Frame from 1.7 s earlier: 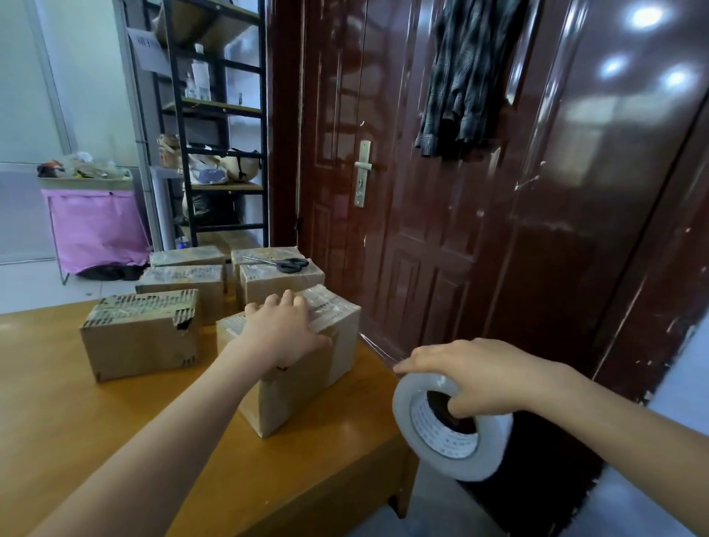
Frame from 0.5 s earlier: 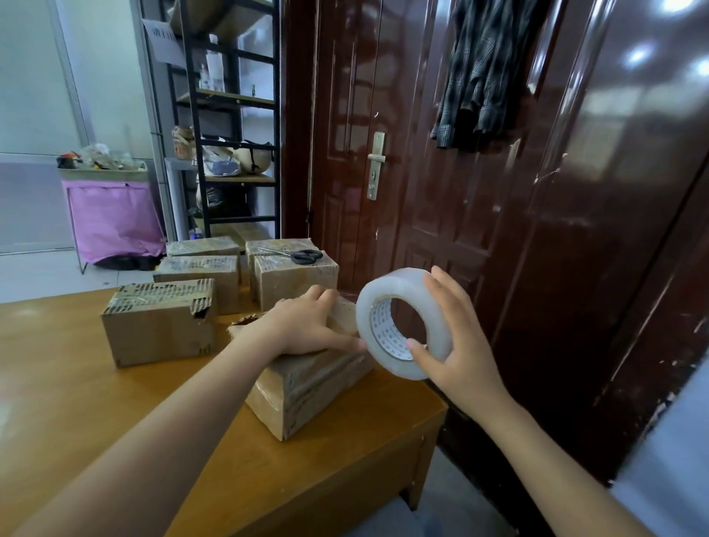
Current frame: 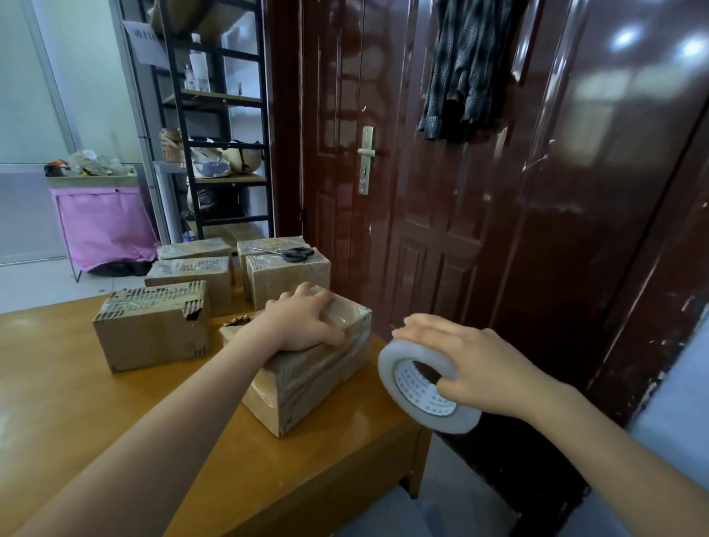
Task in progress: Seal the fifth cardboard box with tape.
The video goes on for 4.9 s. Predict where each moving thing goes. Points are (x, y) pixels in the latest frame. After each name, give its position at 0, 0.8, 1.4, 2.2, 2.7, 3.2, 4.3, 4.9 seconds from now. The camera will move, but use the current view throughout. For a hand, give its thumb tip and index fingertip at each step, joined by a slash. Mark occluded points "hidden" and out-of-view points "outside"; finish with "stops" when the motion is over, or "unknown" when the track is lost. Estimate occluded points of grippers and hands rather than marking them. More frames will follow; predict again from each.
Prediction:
taped brown cardboard box: (299, 365) (299, 359) (300, 357) (301, 360) (302, 375) (303, 343) (304, 352) (301, 360)
roll of clear packing tape: (428, 386) (357, 268) (381, 294) (430, 393) (420, 379) (355, 267) (482, 440) (426, 389)
left hand: (348, 344)/(335, 293) (339, 308)/(319, 285) (341, 336)/(322, 283) (318, 317)/(309, 332) (352, 357)/(327, 304) (321, 298)/(319, 285) (345, 322)/(304, 281) (322, 307)/(297, 333)
right hand: (439, 373)/(386, 324) (366, 255)/(361, 205) (397, 300)/(370, 229) (424, 381)/(366, 343) (416, 367)/(357, 329) (320, 213)/(323, 198) (482, 410)/(402, 377) (424, 362)/(357, 333)

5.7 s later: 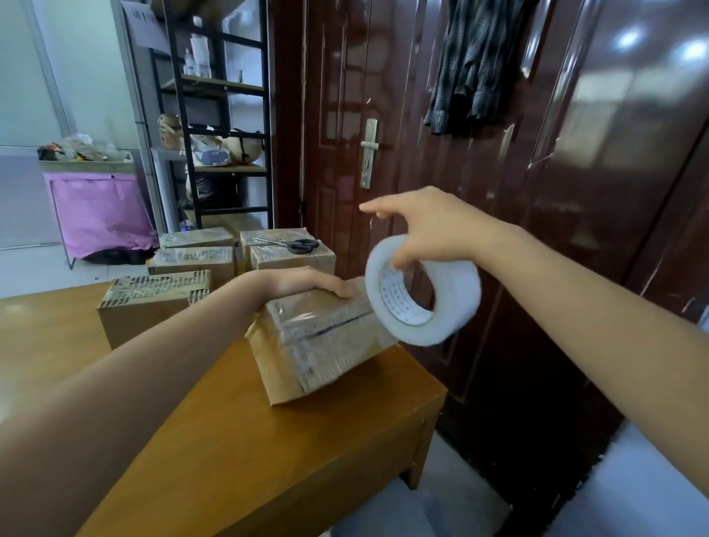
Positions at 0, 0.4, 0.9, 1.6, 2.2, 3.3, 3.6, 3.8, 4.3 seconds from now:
taped brown cardboard box: (319, 338) (315, 330) (310, 338) (317, 335) (301, 331) (305, 337) (305, 347) (303, 347) (301, 354)
roll of clear packing tape: (422, 290) (358, 248) (346, 244) (452, 378) (414, 337) (424, 391) (441, 340) (415, 299) (376, 279)
left hand: (354, 301)/(346, 309) (316, 276)/(328, 263) (341, 319)/(321, 260) (341, 305)/(328, 302) (321, 290)/(336, 247) (343, 325)/(330, 274) (350, 300)/(337, 321) (336, 294)/(333, 267) (346, 339)/(326, 288)
right hand: (388, 259)/(355, 203) (346, 201)/(331, 191) (351, 265)/(351, 212) (440, 365)/(388, 327) (394, 301)/(380, 256) (419, 375)/(377, 319) (430, 322)/(379, 269) (389, 268)/(364, 217) (381, 258)/(392, 220)

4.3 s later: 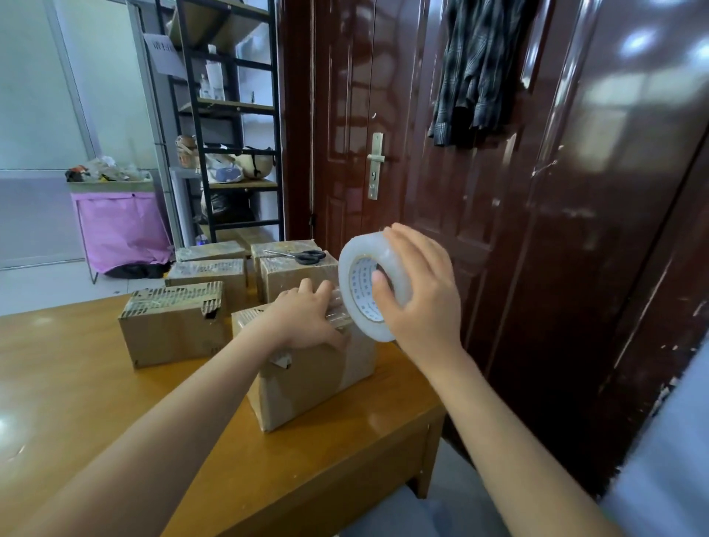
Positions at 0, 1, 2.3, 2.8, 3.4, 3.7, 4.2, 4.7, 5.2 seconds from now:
taped brown cardboard box: (307, 361) (311, 340) (309, 344) (312, 348) (308, 347) (311, 346) (305, 331) (305, 350) (314, 357)
roll of clear packing tape: (376, 287) (464, 400) (407, 299) (351, 263) (356, 263) (463, 426) (458, 403) (421, 390) (427, 366)
left hand: (350, 345)/(331, 296) (348, 307)/(328, 304) (342, 305)/(337, 313) (340, 336)/(317, 277) (337, 336)/(317, 276) (337, 335)/(317, 277) (333, 310)/(322, 292) (319, 315)/(314, 305) (348, 335)/(328, 312)
right hand: (379, 266)/(390, 230) (459, 391)/(396, 340) (376, 269)/(353, 238) (349, 198)/(353, 232) (354, 286)/(362, 220) (456, 419)/(392, 356) (447, 393)/(393, 335) (398, 373)/(361, 329) (405, 348)/(363, 319)

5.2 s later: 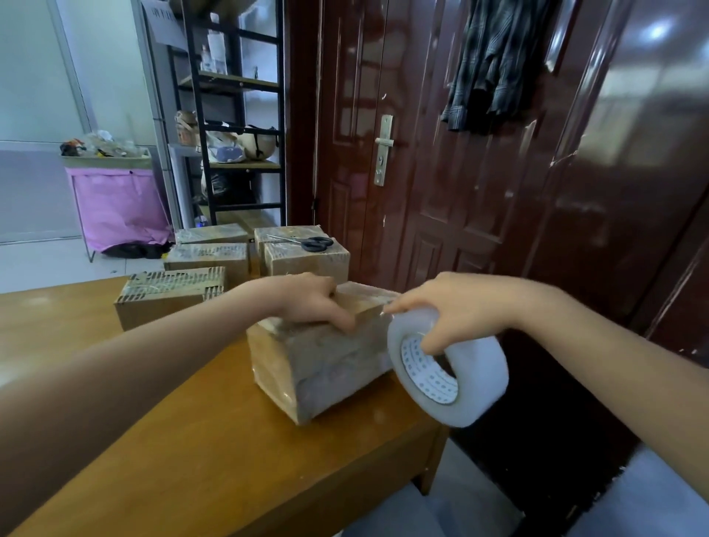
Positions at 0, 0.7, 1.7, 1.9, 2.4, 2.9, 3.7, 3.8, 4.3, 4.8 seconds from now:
taped brown cardboard box: (321, 350) (321, 337) (319, 335) (321, 332) (315, 349) (320, 347) (299, 333) (298, 332) (301, 329) (313, 334)
roll of clear packing tape: (445, 367) (362, 251) (484, 434) (489, 391) (426, 378) (427, 335) (322, 237) (324, 237) (388, 289) (452, 384)
left hand: (359, 329)/(336, 303) (351, 325)/(329, 264) (353, 318)/(326, 273) (356, 309)/(331, 291) (334, 299)/(343, 282) (372, 328)/(344, 314) (339, 315)/(299, 258) (332, 313)/(299, 255) (328, 310)/(296, 258) (341, 297)/(316, 304)
right hand: (422, 346)/(376, 313) (356, 188)/(351, 213) (466, 409)/(397, 360) (473, 370)/(403, 327) (414, 358)/(364, 313) (417, 313)/(417, 270) (326, 226)/(326, 189) (331, 240)/(332, 196) (392, 287)/(360, 228) (444, 366)/(383, 311)

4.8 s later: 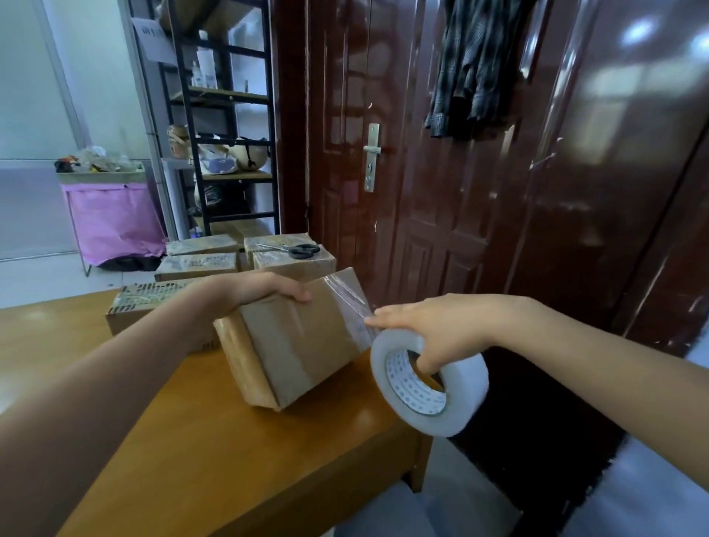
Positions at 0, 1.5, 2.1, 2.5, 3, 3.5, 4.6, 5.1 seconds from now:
taped brown cardboard box: (295, 338) (288, 354) (289, 360) (318, 353) (311, 360) (318, 358) (303, 348) (301, 361)
roll of clear packing tape: (429, 381) (384, 365) (385, 361) (374, 267) (344, 258) (390, 289) (387, 296) (372, 285)
left hand: (319, 302)/(299, 310) (333, 331)/(322, 289) (330, 344)/(324, 294) (329, 311)/(341, 305) (348, 350)/(322, 279) (343, 342)/(318, 281) (294, 302)/(330, 277) (347, 336)/(321, 275)
right hand: (420, 364)/(362, 314) (353, 321)/(345, 311) (397, 372)/(381, 310) (354, 236)/(348, 215) (352, 271)/(361, 223) (392, 284)/(369, 221) (372, 266)/(346, 227) (381, 296)/(413, 250)

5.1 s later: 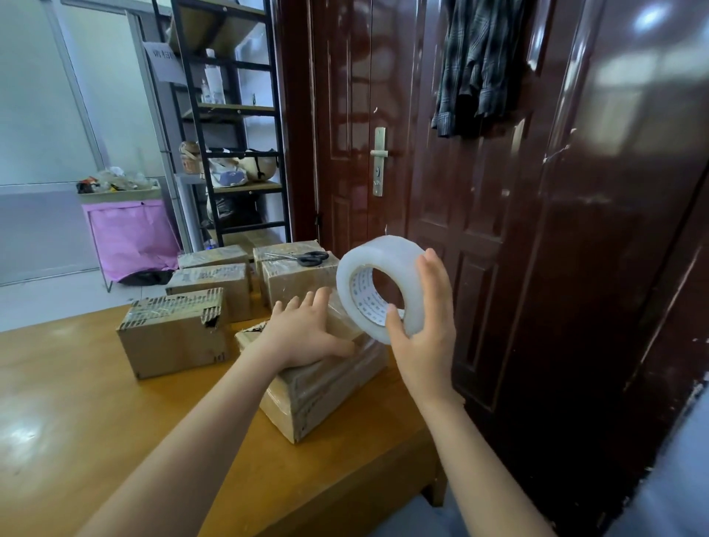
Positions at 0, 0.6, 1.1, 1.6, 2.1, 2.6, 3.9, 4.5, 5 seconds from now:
taped brown cardboard box: (312, 371) (315, 368) (307, 352) (298, 361) (319, 363) (327, 354) (326, 350) (327, 363) (325, 372)
roll of clear packing tape: (382, 290) (484, 411) (447, 363) (399, 362) (422, 327) (364, 266) (434, 397) (391, 273) (385, 273)
left hand: (359, 344)/(331, 282) (355, 345)/(339, 292) (323, 311)/(323, 324) (314, 307)/(332, 299) (354, 331)/(352, 296) (353, 321)/(340, 282) (355, 342)/(340, 278) (341, 305)/(358, 291) (367, 346)/(349, 298)
right hand: (392, 301)/(423, 253) (492, 395)/(429, 345) (444, 348)/(391, 309) (404, 342)/(357, 304) (407, 309)/(407, 277) (352, 220)/(341, 220) (416, 388)/(378, 338) (369, 238)/(363, 206) (385, 290)/(417, 242)

